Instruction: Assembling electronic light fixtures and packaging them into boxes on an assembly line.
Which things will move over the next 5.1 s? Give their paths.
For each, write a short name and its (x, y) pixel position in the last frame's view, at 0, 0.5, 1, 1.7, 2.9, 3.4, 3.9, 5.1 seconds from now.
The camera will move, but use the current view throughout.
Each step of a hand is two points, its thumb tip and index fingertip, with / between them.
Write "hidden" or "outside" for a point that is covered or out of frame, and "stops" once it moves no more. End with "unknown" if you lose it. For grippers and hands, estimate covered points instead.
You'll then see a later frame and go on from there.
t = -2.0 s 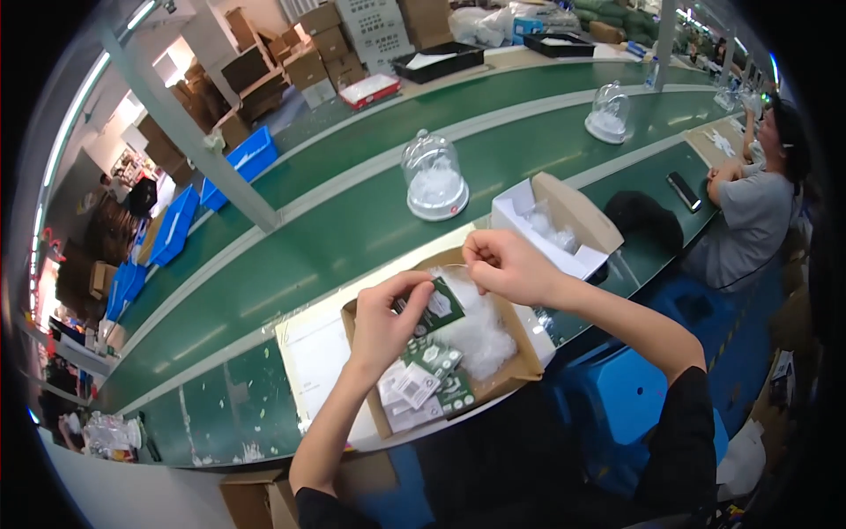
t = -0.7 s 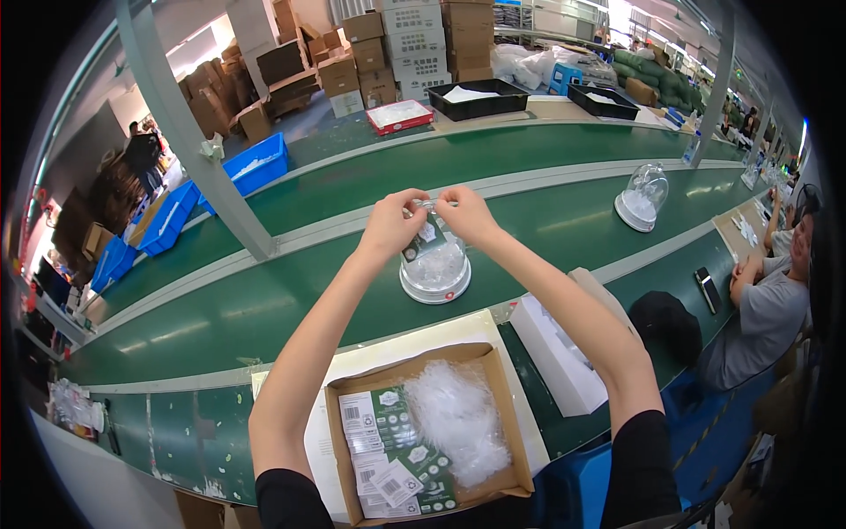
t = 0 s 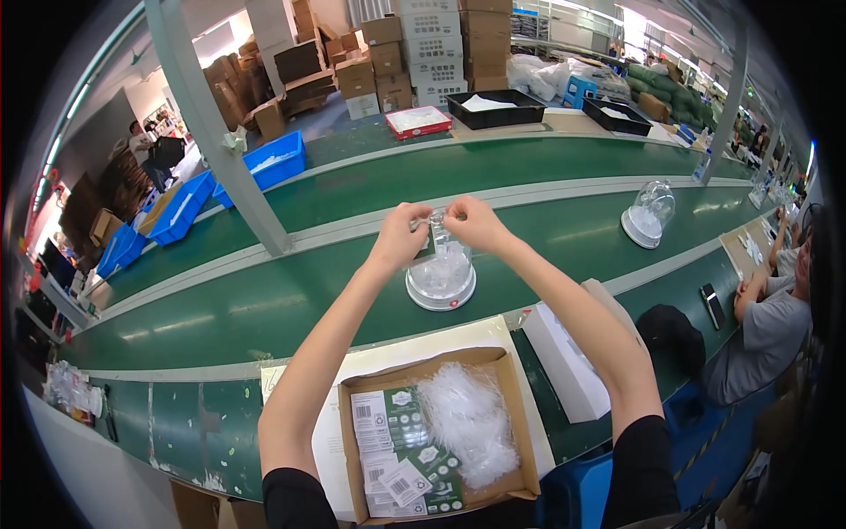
green and white folded hang tag: (426, 242) (389, 241) (379, 235) hidden (401, 244) (292, 299) stops
green and white folded hang tag: (416, 473) (416, 473) (416, 473) (416, 473) (416, 473) (416, 473) (433, 468) (416, 476)
left hand: (425, 220)/(433, 210) (433, 236)/(438, 217) (432, 240)/(438, 225) (414, 238)/(421, 229) (386, 260)/(375, 217) (413, 488)/(412, 470) (436, 487)/(422, 461) (408, 483)/(402, 478)
right hand: (445, 221)/(457, 228) (438, 232)/(448, 236) (435, 233)/(439, 238) (416, 231)/(428, 239) (427, 267)/(422, 250) (532, 462)/(533, 455) (515, 437)/(522, 421) (520, 435)/(524, 431)

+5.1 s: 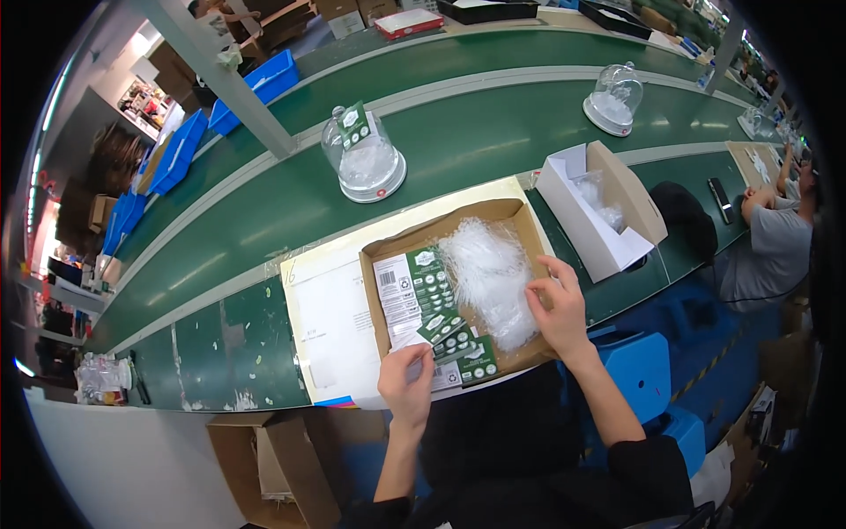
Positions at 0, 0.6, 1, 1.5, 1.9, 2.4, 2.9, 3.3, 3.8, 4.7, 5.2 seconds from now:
green and white folded hang tag: (434, 344) (444, 341) (423, 316) (394, 279) (452, 240) (466, 259) (459, 256) (470, 265) (458, 257) (468, 270) (473, 272)
left hand: (426, 353)/(419, 347) (435, 355)/(430, 333) (417, 357)/(415, 348) (395, 300)/(386, 286) (443, 249)/(440, 233) (451, 258)/(451, 241) (446, 257)/(443, 237) (451, 259)/(452, 246) (442, 241)/(446, 232) (456, 254)/(457, 248) (464, 257)/(468, 251)
right hand: (532, 294)/(535, 289) (532, 290)/(536, 286) (516, 295)/(521, 292) (514, 288)/(518, 285) (516, 246)/(511, 244) (484, 265)/(484, 260) (484, 270)/(485, 264) (487, 265)/(489, 259) (476, 284)/(476, 278) (493, 258)/(490, 250) (496, 257)/(494, 250)

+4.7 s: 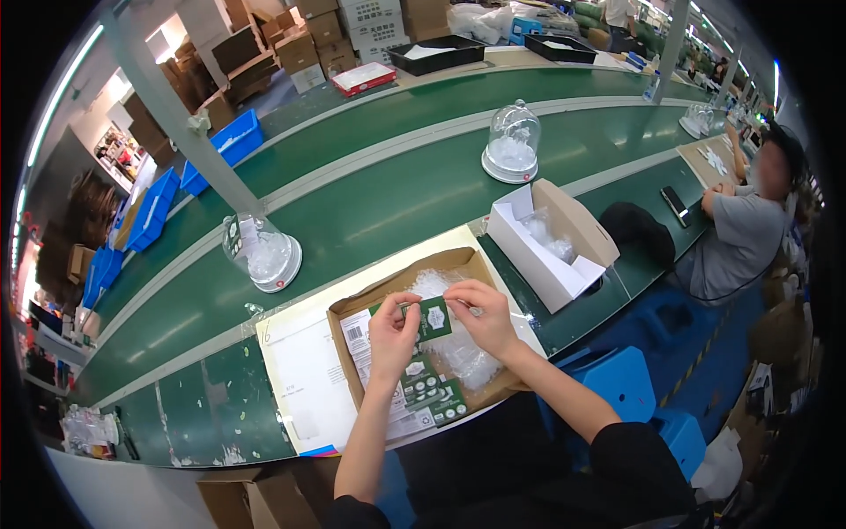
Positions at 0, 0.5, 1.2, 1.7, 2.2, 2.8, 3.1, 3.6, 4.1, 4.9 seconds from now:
green and white folded hang tag: (430, 319) (435, 320) (440, 322) (437, 327) (433, 333) (432, 337) (437, 340) (432, 340) (429, 332) (424, 317)
left hand: (417, 305)/(417, 299) (426, 307)/(428, 301) (434, 318)/(436, 299) (428, 312)/(432, 301) (432, 316)/(434, 300) (430, 313)/(427, 311) (426, 320)/(428, 325) (423, 310)/(422, 326) (414, 301)/(417, 306) (392, 301)/(403, 308)
right hand: (452, 304)/(448, 297) (455, 303)/(453, 296) (449, 306)/(448, 299) (445, 310)/(443, 302) (445, 311)/(443, 304) (440, 318)/(438, 309) (444, 318)/(443, 311) (444, 312)/(442, 304) (438, 311)/(434, 307) (434, 306)/(428, 305)

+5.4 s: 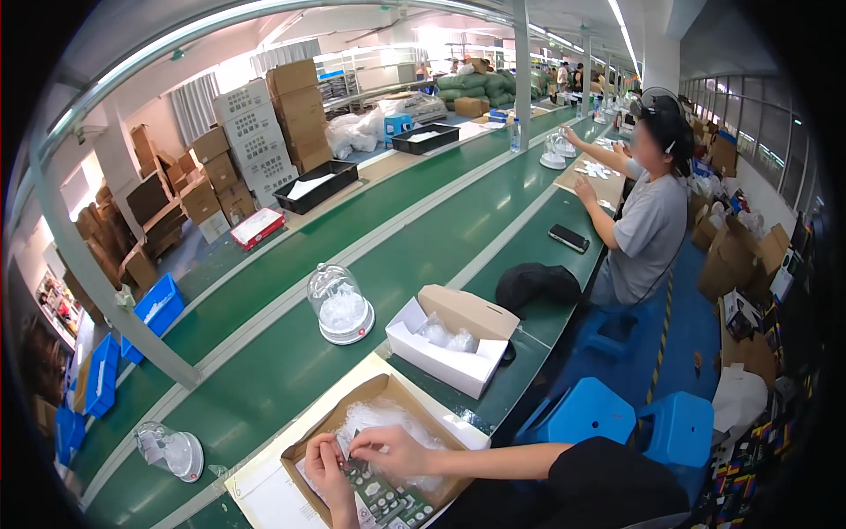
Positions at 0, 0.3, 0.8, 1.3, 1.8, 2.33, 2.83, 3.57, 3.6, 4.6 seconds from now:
green and white folded hang tag: (352, 462) (360, 460) (363, 458) (367, 459) (368, 460) (366, 459) (371, 463) (369, 475) (370, 474) (360, 460)
left hand: (324, 441)/(334, 440) (343, 444)/(346, 436) (347, 443)/(346, 444) (351, 443)/(350, 443) (354, 445)/(350, 444) (354, 445)/(351, 446) (357, 444)/(354, 445) (354, 441)/(355, 447) stops
right hand: (356, 454)/(351, 449) (359, 446)/(353, 440) (360, 441)/(353, 435) (360, 438)/(354, 434) (362, 441)/(357, 436) (364, 441)/(361, 437) stops

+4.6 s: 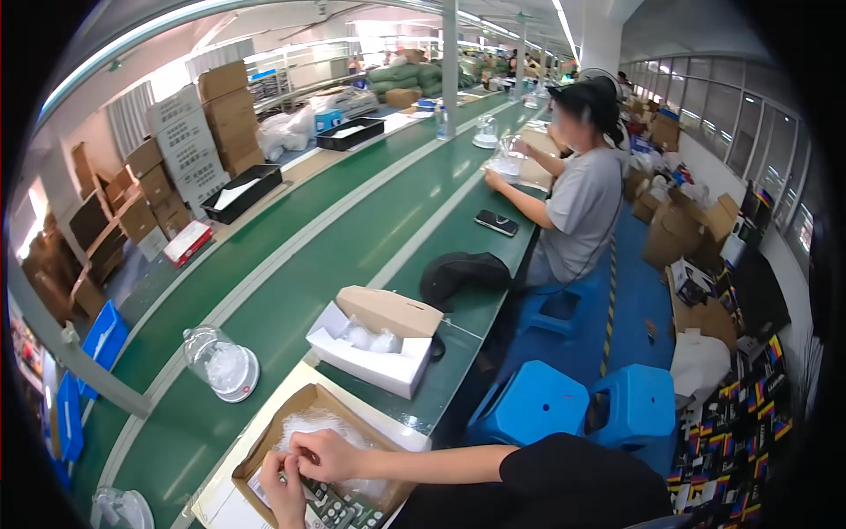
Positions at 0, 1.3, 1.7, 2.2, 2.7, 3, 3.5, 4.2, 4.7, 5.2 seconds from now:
green and white folded hang tag: (304, 473) (196, 417) (172, 384) (173, 385) (174, 394) (170, 394) hidden hidden hidden (134, 454)
thin clear plastic tag fastener: hidden (210, 376) (177, 350) (180, 352) (180, 356) (177, 357) (172, 363) hidden hidden hidden
left hand: (292, 459)/(291, 461) (208, 404)/(198, 391) (174, 364)/(169, 358) (174, 363)/(172, 357) (180, 364)/(176, 360) (177, 366)/(174, 363) (170, 372)/(160, 362) (177, 379)/(174, 365) (171, 388)/(164, 373) (267, 504)/(252, 487)
right hand: (299, 460)/(302, 455) (226, 378)/(230, 378) (188, 349)/(192, 348) (187, 350)/(193, 347) (184, 355)/(190, 352) (181, 360)/(188, 356) (182, 366)/(188, 363) (179, 373)/(180, 371) (177, 377)/(180, 376) (304, 528)/(254, 525)

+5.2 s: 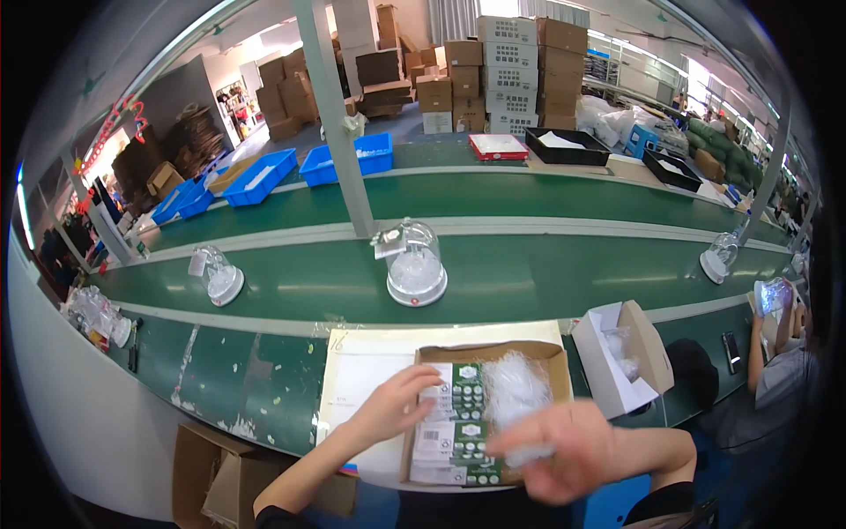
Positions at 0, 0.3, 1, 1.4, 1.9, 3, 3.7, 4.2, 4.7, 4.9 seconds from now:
green and white folded hang tag: (451, 439) (451, 439) (451, 439) (451, 439) (454, 438) (494, 470) (480, 500) (424, 430) (432, 430) (434, 432)
left hand: (428, 394)/(436, 373) (398, 370)/(399, 358) (398, 368)/(401, 364) (399, 367)/(401, 363) (399, 367)/(401, 364) (477, 492)/(477, 464) (464, 487)/(467, 490) (417, 434)/(421, 426) (423, 436)/(427, 428) (425, 438)/(428, 431)
right hand: (524, 460)/(495, 427) outside outside (475, 467)/(469, 440) (484, 458)/(481, 451) (508, 489)/(500, 482) (528, 456)/(525, 451) (536, 391)/(535, 383) stops

